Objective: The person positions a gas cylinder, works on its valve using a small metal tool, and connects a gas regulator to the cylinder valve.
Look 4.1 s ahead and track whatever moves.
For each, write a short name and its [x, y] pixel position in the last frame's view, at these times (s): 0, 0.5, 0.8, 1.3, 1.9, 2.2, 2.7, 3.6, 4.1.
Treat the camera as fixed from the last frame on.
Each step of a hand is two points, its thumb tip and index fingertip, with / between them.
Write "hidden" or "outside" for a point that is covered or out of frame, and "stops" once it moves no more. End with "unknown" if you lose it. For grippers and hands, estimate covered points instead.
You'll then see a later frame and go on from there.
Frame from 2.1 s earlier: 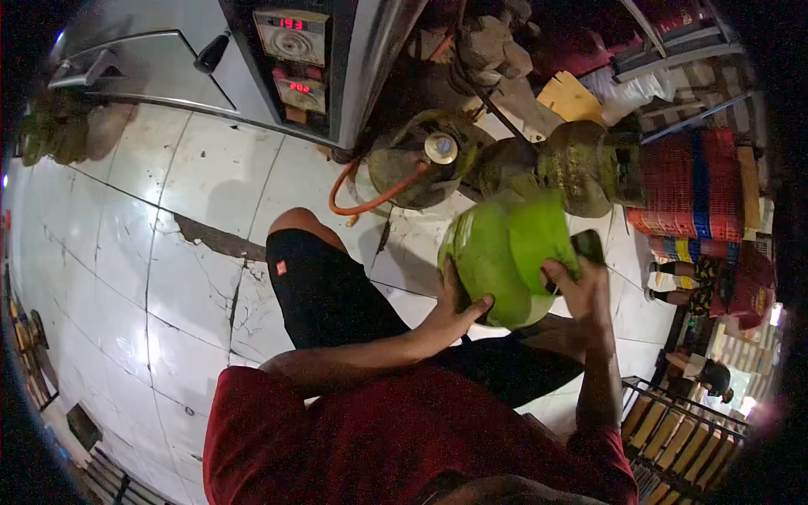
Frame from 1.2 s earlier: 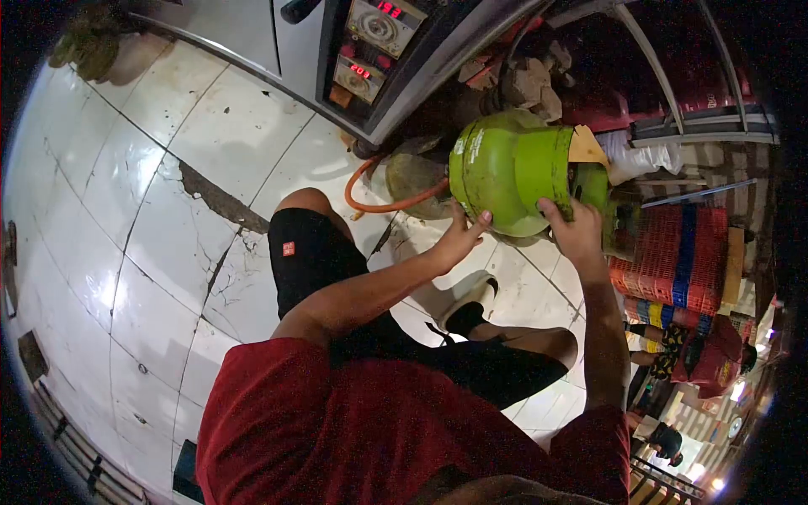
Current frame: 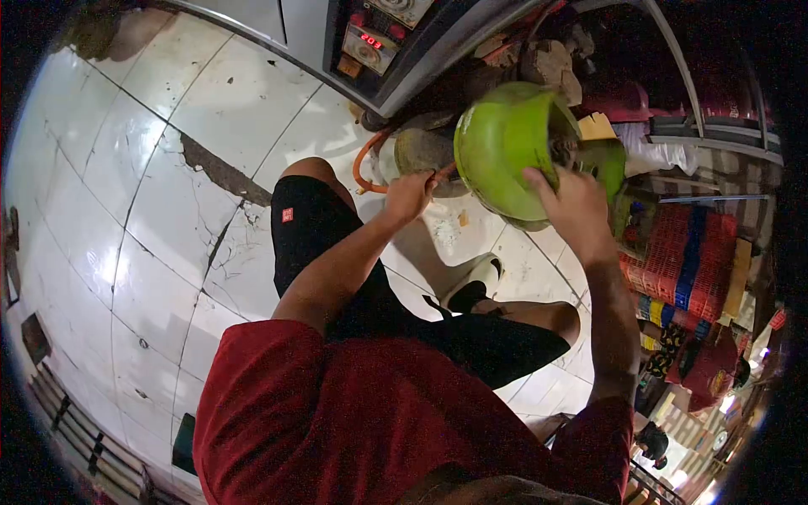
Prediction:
bright green gas cylinder: [520, 154] [519, 144] [514, 146] [507, 128] [497, 130] [496, 129] [495, 131] [496, 123] [494, 123]
left hand: [436, 182]/[433, 177] [435, 183]/[434, 177] [448, 193]/[436, 166] [466, 186]/[444, 142] [463, 200]/[443, 154] [463, 198]/[439, 150] [460, 200]/[413, 132] [444, 131]/[421, 102] [435, 131]/[426, 118]
right hand: [528, 175]/[546, 174] [546, 203]/[563, 197] [551, 223]/[570, 208] [554, 169]/[576, 150] [508, 199]/[532, 178] [511, 192]/[535, 169] [512, 189]/[528, 154] [512, 110]/[534, 106] [494, 127]/[516, 104]

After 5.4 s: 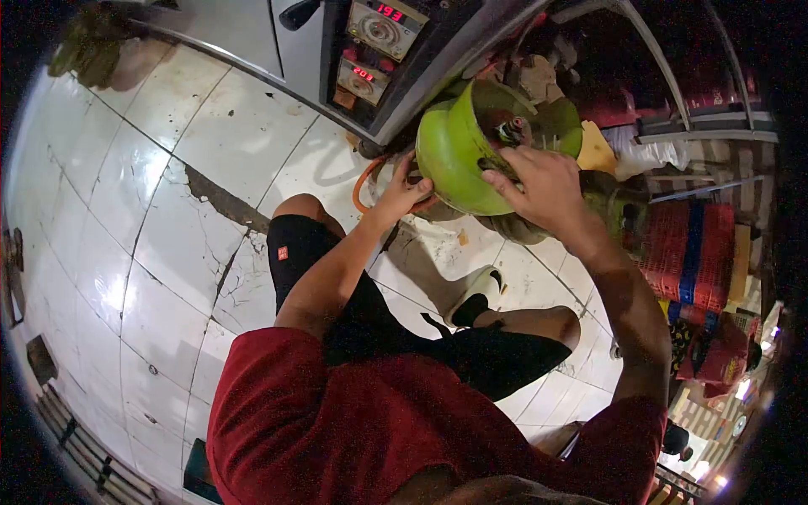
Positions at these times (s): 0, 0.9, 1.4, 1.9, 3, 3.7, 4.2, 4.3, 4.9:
left hand: [430, 178]/[415, 152] [433, 186]/[419, 162] [439, 200]/[423, 169] [431, 164]/[421, 143] [420, 154]/[417, 144] [366, 138]/[372, 141] [352, 111]/[341, 105] [347, 116]/[339, 113] [344, 126]/[343, 125]
right hand: [491, 177]/[507, 153] [493, 192]/[509, 181] [506, 196]/[523, 176] [485, 147]/[510, 125] [507, 147]/[519, 112] [457, 288]/[455, 267] [527, 152]/[539, 113] [504, 136]/[513, 99] [490, 197]/[501, 171]

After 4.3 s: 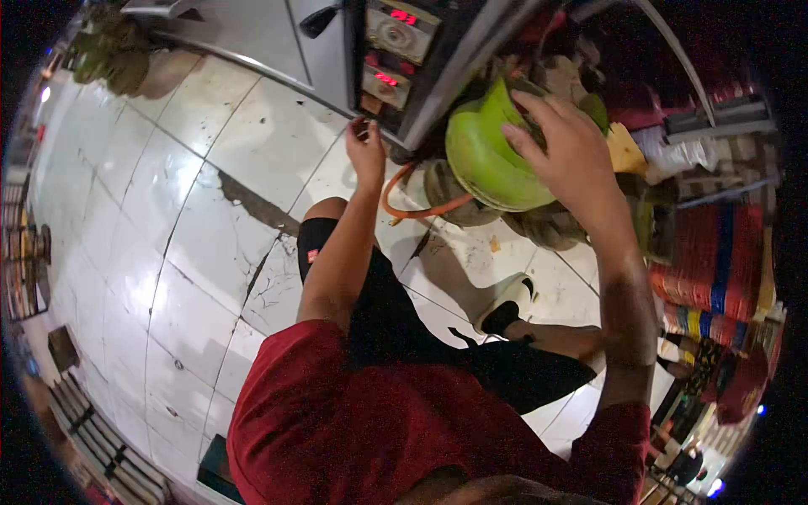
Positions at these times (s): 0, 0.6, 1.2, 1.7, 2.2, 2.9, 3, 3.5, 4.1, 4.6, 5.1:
left hand: [373, 121]/[365, 118] [371, 131]/[371, 130] [396, 139]/[393, 143] [419, 146]/[416, 145] [428, 144]/[443, 160] [448, 144]/[453, 144] [445, 142]/[451, 143] [445, 139]/[451, 143] [454, 174]/[449, 155] [469, 195]/[450, 157] [454, 191]/[437, 155]
right hand: [521, 130]/[527, 93] [512, 195]/[523, 169] [517, 197]/[524, 166] [530, 201]/[535, 172] [526, 199]/[533, 168] [525, 125]/[547, 134] [522, 125]/[543, 130] [521, 118]/[537, 116] [527, 173]/[544, 170] [543, 185]/[562, 171] [511, 218]/[534, 205]

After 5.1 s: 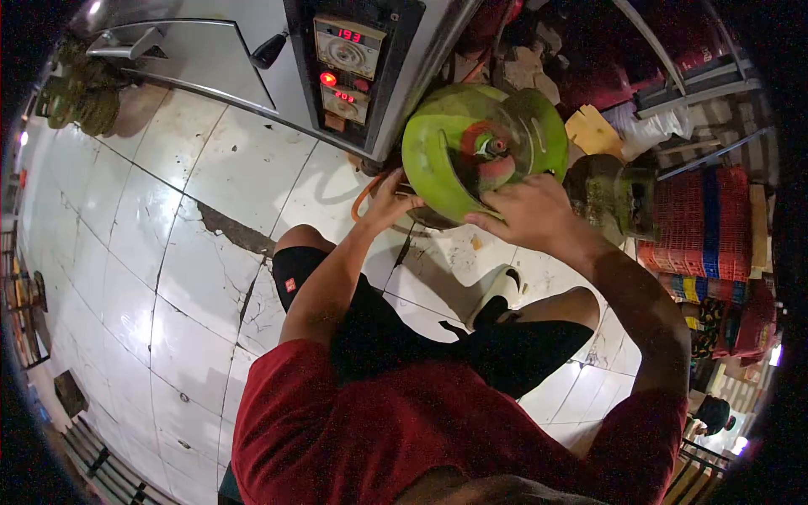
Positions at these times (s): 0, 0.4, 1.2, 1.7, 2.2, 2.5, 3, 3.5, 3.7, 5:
bright green gas cylinder: [477, 151] [478, 150] [476, 148] [476, 143] [476, 141] [474, 143] [489, 155] [479, 291] [463, 295] [463, 277]
left hand: [424, 198]/[405, 164] [424, 200]/[410, 167] [425, 199]/[411, 168] [433, 193]/[425, 174] [433, 192]/[424, 171] [431, 192]/[421, 171] [437, 203]/[435, 189] [342, 140]/[343, 126] [342, 51]/[321, 13] [448, 163]/[447, 140]
right hand: [478, 222]/[501, 204] [482, 213]/[505, 196] [486, 210]/[500, 185] [501, 183]/[516, 156] [497, 174]/[515, 155] [499, 176]/[521, 159] [494, 228]/[513, 209] [497, 287]/[509, 284] [467, 313]/[479, 308] [448, 321]/[449, 314]

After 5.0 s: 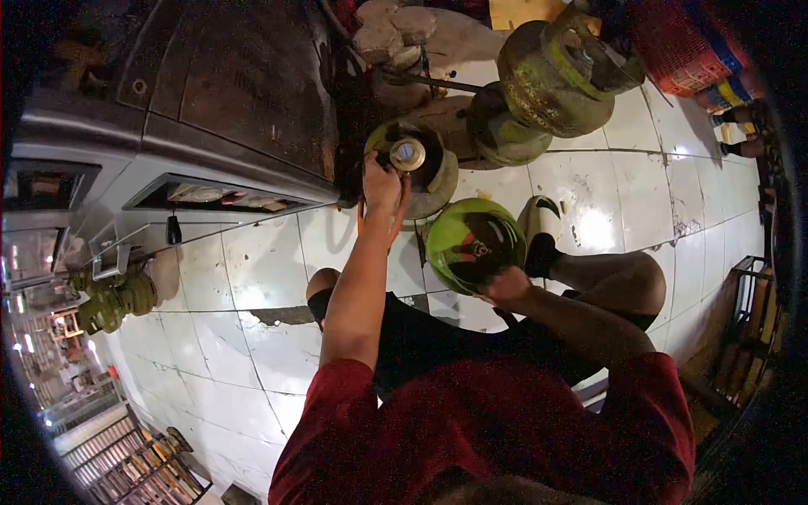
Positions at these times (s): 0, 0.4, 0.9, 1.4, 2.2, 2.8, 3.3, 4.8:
gas regulator with orange hose: [405, 154] [411, 154] [413, 155] [411, 156] [429, 274] [439, 290] [451, 310] [451, 310]
left hand: [384, 161]/[366, 144] [382, 171]/[402, 142] [393, 162]/[416, 142] [415, 171]/[408, 138] [421, 297]/[429, 290] [417, 285]/[413, 266] [364, 211]/[347, 172] unknown
right hand: [482, 298]/[481, 290] [481, 297]/[487, 291] [483, 298]/[487, 287] [479, 297]/[485, 285] [474, 301]/[480, 292] [697, 95]/[663, 59] unknown

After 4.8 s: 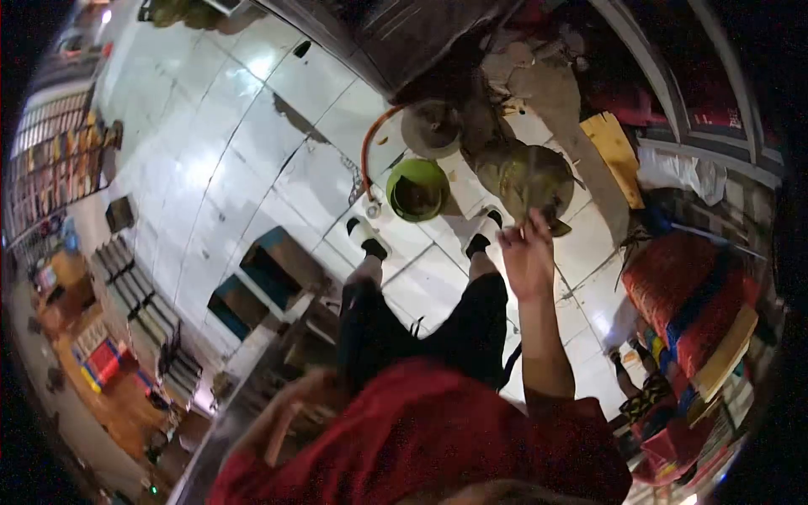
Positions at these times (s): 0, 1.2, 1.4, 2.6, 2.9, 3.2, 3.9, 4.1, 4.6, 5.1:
small metal tool: [515, 230] [434, 126] [432, 128] [434, 125] [435, 122] [440, 142] [449, 176] [451, 175] [398, 186] [400, 184]
left hand: [311, 398]/[320, 376] [418, 136]/[421, 126] [418, 137]/[422, 128] [419, 134]/[422, 125] [416, 146]/[419, 136] [400, 187]/[401, 173] [392, 172]/[396, 165] stops
right hand: [528, 224]/[526, 204] [441, 125]/[439, 120] [437, 123]/[436, 119] [436, 128]/[439, 121] [433, 124]/[438, 113] [434, 114]/[440, 107] [452, 181]/[453, 177] [456, 183]/[456, 180] [407, 187]/[405, 187] [405, 186]/[406, 182]

